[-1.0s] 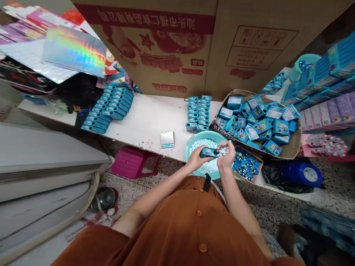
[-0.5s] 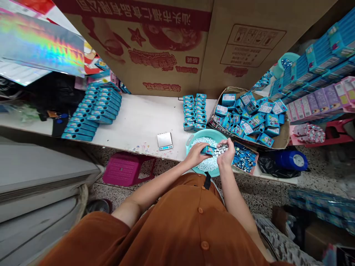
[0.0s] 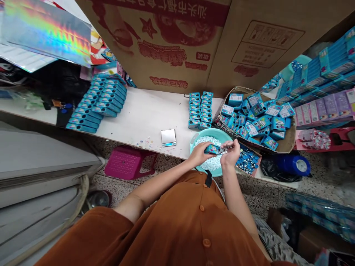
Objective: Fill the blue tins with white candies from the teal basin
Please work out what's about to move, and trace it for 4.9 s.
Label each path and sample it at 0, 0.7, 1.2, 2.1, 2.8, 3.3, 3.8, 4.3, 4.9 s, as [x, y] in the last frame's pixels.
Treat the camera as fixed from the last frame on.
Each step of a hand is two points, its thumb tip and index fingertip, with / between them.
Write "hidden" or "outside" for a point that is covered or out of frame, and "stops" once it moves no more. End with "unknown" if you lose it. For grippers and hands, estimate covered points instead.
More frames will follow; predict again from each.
blue candy tin: [214, 149] [215, 153] [217, 153] [216, 151] [199, 149] [179, 134] [191, 130] [196, 126] [196, 128]
left hand: [217, 157]/[215, 145] [220, 159]/[216, 150] [222, 159]/[219, 150] [224, 156]/[221, 147] [206, 151]/[201, 145] [186, 134]/[181, 129] [193, 129]/[193, 124] [214, 126]/[213, 119] [232, 126]/[231, 121]
right hand: [237, 140]/[230, 146] [245, 141]/[239, 148] [245, 142]/[240, 147] [243, 145]/[232, 146] [216, 153]/[215, 153] [203, 161]/[206, 158] [205, 162]/[205, 159] [208, 159]/[206, 158] [217, 152]/[216, 149]

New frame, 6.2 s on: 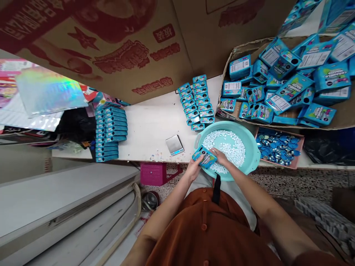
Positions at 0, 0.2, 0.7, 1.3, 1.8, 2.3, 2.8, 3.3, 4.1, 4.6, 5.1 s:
blue candy tin: [204, 157] [205, 158] [201, 163] [218, 166] [220, 166] [222, 166] [222, 164] stops
handful of white candies: hidden hidden [217, 155] [237, 158] [240, 162] [242, 164] [241, 165] [238, 165] [239, 163] [239, 164] [236, 166]
left hand: [204, 155]/[206, 152] [205, 157]/[206, 153] [207, 169]/[202, 157] [221, 172]/[218, 161] [220, 172]/[221, 161] [224, 172]/[223, 161] [225, 172]/[222, 159] stops
right hand: [209, 150]/[209, 151] [209, 149]/[206, 153] [218, 147]/[213, 150] [246, 149]/[240, 152] [252, 151]/[244, 157] [258, 154]/[246, 160] [256, 153]/[245, 160] [256, 155]/[243, 159] [255, 154]/[244, 156] [253, 157]/[244, 161] [255, 157]/[243, 171]

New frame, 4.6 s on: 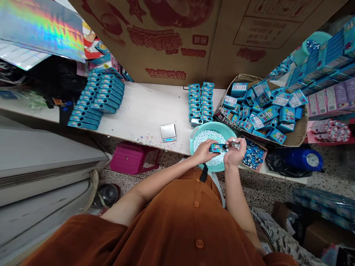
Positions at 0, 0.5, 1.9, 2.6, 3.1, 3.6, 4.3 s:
blue candy tin: [219, 148] [218, 148] [205, 148] [193, 146] [198, 147] [209, 152] [209, 149]
handful of white candies: hidden hidden hidden hidden [216, 150] [226, 146] [224, 145]
left hand: [220, 154]/[220, 143] [219, 154]/[219, 144] [209, 154]/[208, 146] [198, 151]/[193, 142] [203, 152]/[199, 143] [209, 157]/[211, 148] [210, 154]/[212, 145]
right hand: [244, 140]/[237, 143] [245, 141]/[234, 151] [222, 144]/[220, 146] [200, 149]/[200, 151] [220, 142]/[216, 144] [234, 138]/[229, 140] [235, 135]/[228, 140]

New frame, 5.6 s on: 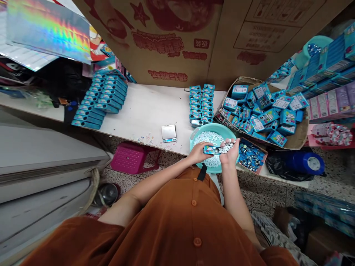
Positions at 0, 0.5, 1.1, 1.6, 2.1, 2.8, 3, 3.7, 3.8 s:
blue candy tin: [212, 150] [210, 147] [207, 149] [203, 146] [180, 121] [182, 94] stops
handful of white candies: [226, 147] [230, 151] [230, 156] [227, 154] [222, 153] [219, 160] [220, 160] hidden hidden
left hand: [213, 156]/[214, 146] [211, 151]/[212, 143] [207, 153]/[208, 146] [205, 152]/[206, 144] [182, 124]/[177, 118] [185, 96]/[182, 91] [190, 93]/[183, 83] [249, 132]/[241, 125] [248, 133]/[241, 126]
right hand: [239, 137]/[233, 143] [233, 143]/[234, 148] [234, 149]/[235, 153] [231, 147]/[231, 152] [224, 145]/[225, 150] [223, 154]/[222, 158] [224, 152]/[222, 157] [218, 149]/[215, 155] [215, 151]/[212, 157]

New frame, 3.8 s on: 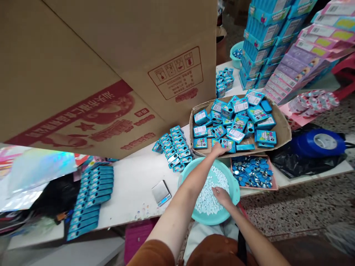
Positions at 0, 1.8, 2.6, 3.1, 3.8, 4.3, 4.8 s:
blue candy tin: [218, 145] [180, 193] [192, 204] [190, 200] [194, 196] stops
left hand: [230, 149]/[221, 145] [180, 201]/[176, 191] [194, 211]/[192, 197] [193, 207]/[190, 193] [198, 204]/[195, 189] stops

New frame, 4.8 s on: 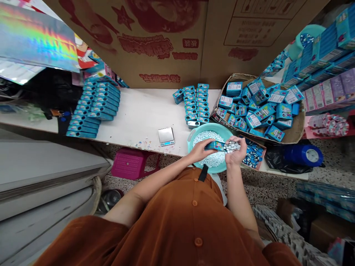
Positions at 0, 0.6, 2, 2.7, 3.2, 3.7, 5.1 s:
blue candy tin: [216, 146] [217, 147] [218, 149] [212, 147] [206, 153] [198, 154] [209, 153]
left hand: [217, 152]/[217, 141] [218, 153]/[219, 143] [219, 156]/[221, 145] [212, 153]/[212, 144] [205, 159]/[204, 149] [196, 160]/[196, 151] [205, 158]/[206, 149]
right hand: [244, 138]/[236, 143] [246, 138]/[234, 143] [253, 140]/[235, 144] [256, 145]/[243, 148] [216, 151]/[215, 151] [202, 152]/[203, 154] [231, 141]/[224, 146]

